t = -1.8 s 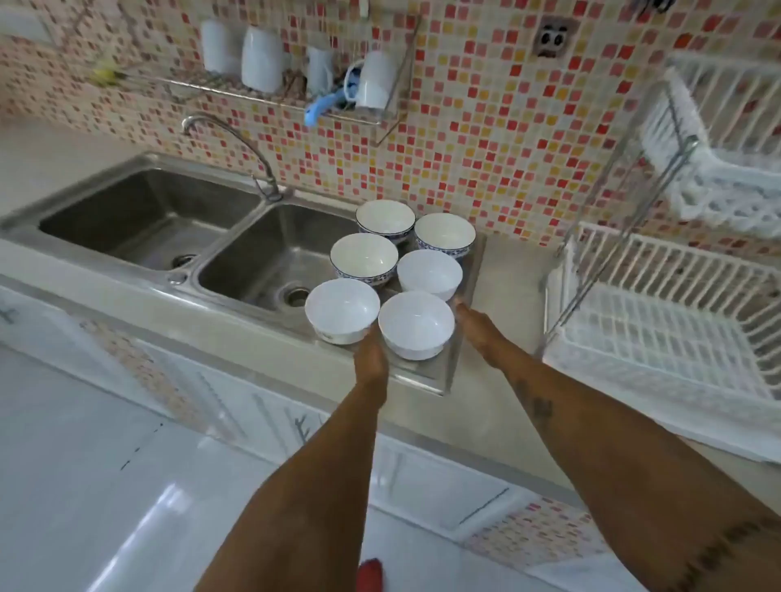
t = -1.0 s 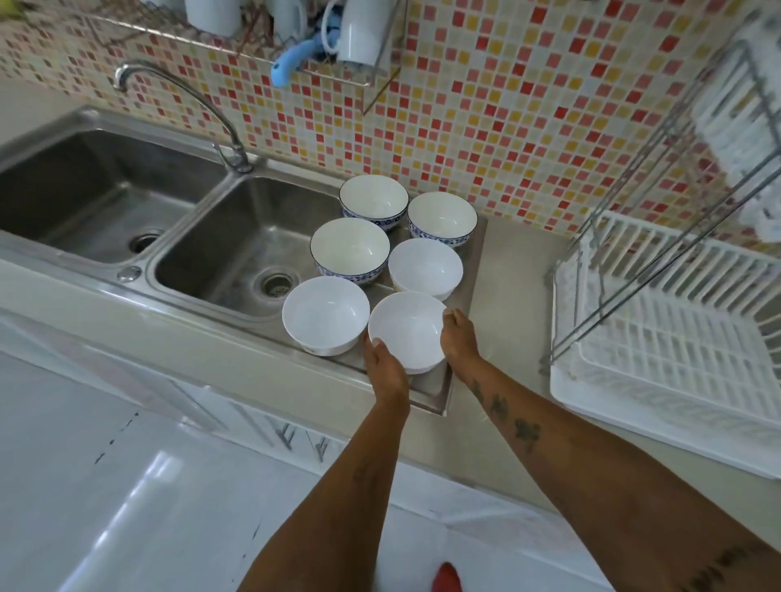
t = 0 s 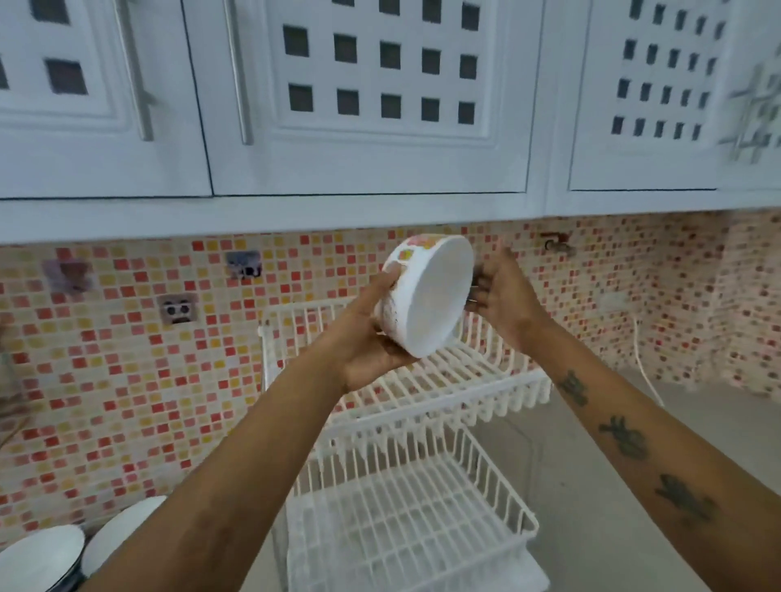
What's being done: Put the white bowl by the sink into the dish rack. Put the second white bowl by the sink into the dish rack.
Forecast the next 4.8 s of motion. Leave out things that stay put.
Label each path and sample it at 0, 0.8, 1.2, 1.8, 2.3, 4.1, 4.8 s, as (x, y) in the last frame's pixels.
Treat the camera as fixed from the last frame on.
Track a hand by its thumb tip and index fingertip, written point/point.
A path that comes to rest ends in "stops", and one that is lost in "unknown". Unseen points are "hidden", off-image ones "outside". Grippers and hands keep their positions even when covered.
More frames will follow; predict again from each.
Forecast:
white bowl with cartoon print: (427, 293) (472, 351) (471, 372) stops
white bowl with cartoon print: outside outside outside outside outside (426, 287) (452, 329)
left hand: (403, 272)/(421, 294) (491, 373)/(467, 346) (438, 331)/(393, 296) outside outside (388, 270)/(405, 285) (476, 346)/(446, 315)
right hand: (498, 245)/(454, 269) (461, 323)/(469, 328) (457, 283)/(453, 296) outside outside (507, 246)/(458, 266) (466, 302)/(466, 316)

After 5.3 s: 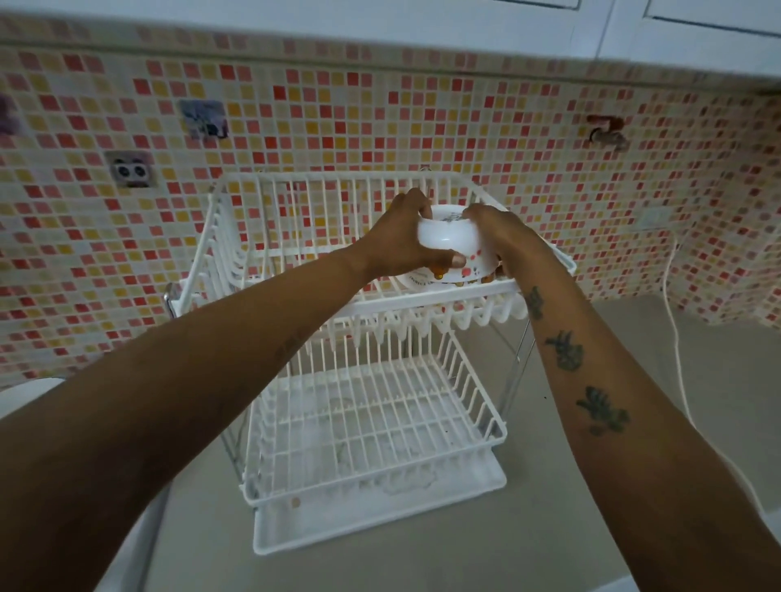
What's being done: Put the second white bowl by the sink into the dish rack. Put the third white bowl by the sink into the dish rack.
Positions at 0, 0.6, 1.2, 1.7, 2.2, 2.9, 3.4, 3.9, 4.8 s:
white bowl with cartoon print: (451, 242) (442, 254) stops
white bowl with bear print: (12, 494) (12, 494) (12, 494) (72, 478) (80, 481) outside (69, 150) (380, 150) (465, 222)
left hand: (459, 263)/(431, 219) (57, 203)/(78, 236) outside (52, 495)/(62, 509) (55, 524)/(69, 509) outside (32, 148)/(116, 155) (334, 109)/(346, 143) (464, 255)/(454, 185)
right hand: (468, 210)/(468, 220) (194, 120)/(181, 120) (42, 415)/(35, 411) (116, 477)/(132, 454) (128, 478)/(131, 456) (15, 308)/(38, 260) (164, 161)/(179, 104) (451, 131)/(428, 139) (481, 175)/(485, 192)

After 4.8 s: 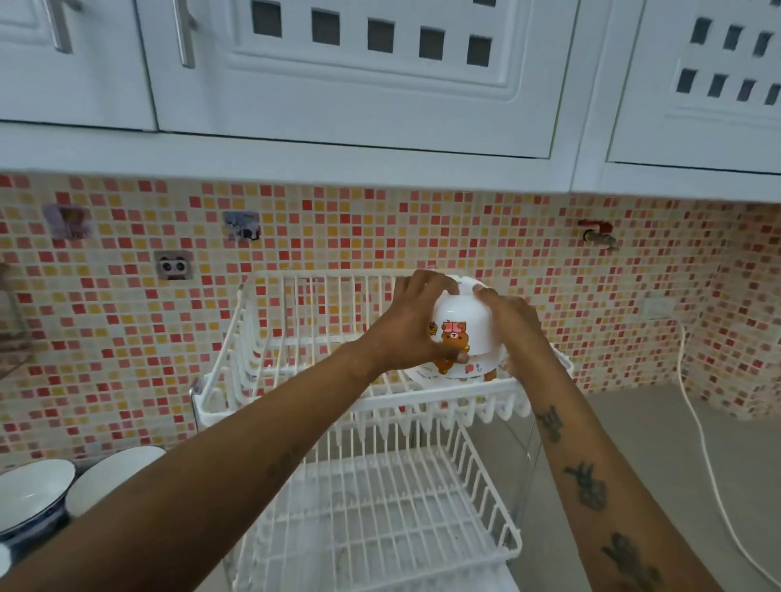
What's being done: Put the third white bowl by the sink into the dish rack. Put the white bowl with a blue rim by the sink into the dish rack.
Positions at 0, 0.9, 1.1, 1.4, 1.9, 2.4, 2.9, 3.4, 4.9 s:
white bowl with blue rim: outside outside outside outside outside outside outside outside (340, 359)
left hand: (464, 355)/(454, 291) (342, 271)/(336, 270) (167, 283)/(170, 299) outside outside outside outside outside (345, 369)/(321, 318)

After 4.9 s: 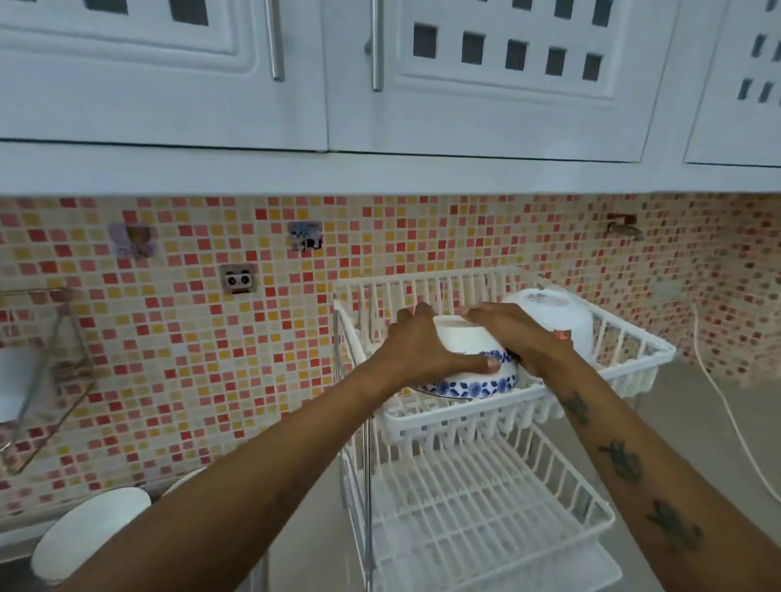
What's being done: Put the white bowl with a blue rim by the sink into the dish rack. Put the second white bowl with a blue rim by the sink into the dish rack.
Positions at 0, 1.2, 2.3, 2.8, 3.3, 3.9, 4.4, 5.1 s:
white bowl with blue rim: (470, 358) (441, 380) stops
white bowl with blue rim: (183, 481) hidden (188, 507) (203, 504) (204, 494) (151, 363) (296, 314) (465, 319)
left hand: (497, 366)/(434, 320) (363, 310)/(365, 305) (144, 497)/(159, 524) (193, 526)/(178, 521) (196, 515)/(182, 506) (85, 344)/(166, 356) (225, 280)/(305, 305) (498, 371)/(449, 287)
right hand: (460, 310)/(451, 314) (390, 263)/(378, 269) (209, 466)/(238, 456) (229, 503)/(241, 487) (238, 480)/(239, 477) (230, 350)/(225, 319) (374, 257)/(360, 259) (499, 245)/(467, 284)

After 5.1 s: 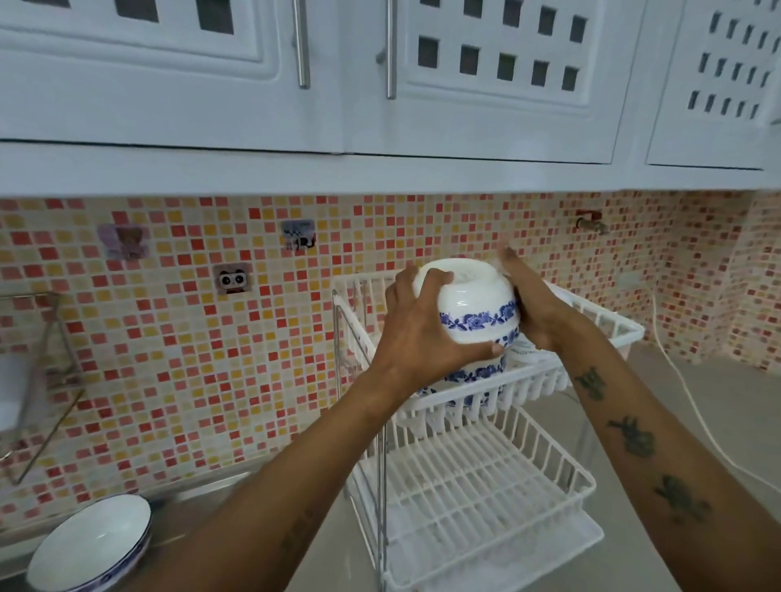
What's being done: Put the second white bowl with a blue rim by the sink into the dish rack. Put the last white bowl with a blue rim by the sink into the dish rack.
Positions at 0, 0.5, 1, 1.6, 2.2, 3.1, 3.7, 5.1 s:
white bowl with blue rim: (470, 305) (466, 328) (468, 337) (463, 338) (449, 355) stops
white bowl with blue rim: (90, 544) (90, 544) (90, 544) (90, 544) (90, 544) (91, 545) (114, 531) (470, 271)
left hand: (501, 351)/(452, 277) (489, 370)/(448, 292) (481, 377)/(448, 299) (459, 333)/(424, 286) (160, 392)/(146, 382) (30, 548)/(37, 580) (69, 571)/(70, 547) (485, 271)/(436, 260)
right hand: (496, 238)/(465, 275) (463, 294)/(458, 310) (461, 308)/(456, 317) (469, 298)/(467, 306) (156, 356)/(153, 357) (113, 527)/(145, 502) (159, 508)/(154, 488) (518, 257)/(485, 229)

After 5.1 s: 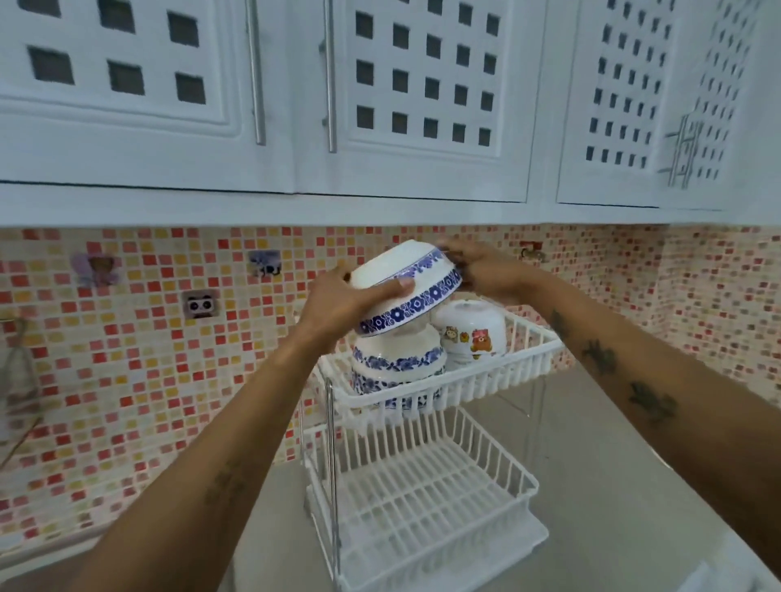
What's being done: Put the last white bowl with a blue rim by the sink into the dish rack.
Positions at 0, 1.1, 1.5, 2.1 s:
white bowl with blue rim: (405, 288) (402, 336) stops
left hand: (410, 285)/(378, 280) (435, 338)/(367, 307) (426, 352)/(368, 312) (433, 347)/(361, 317)
right hand: (446, 277)/(418, 254) (411, 301)/(405, 316) (413, 303)/(406, 315) (434, 300)/(421, 320)

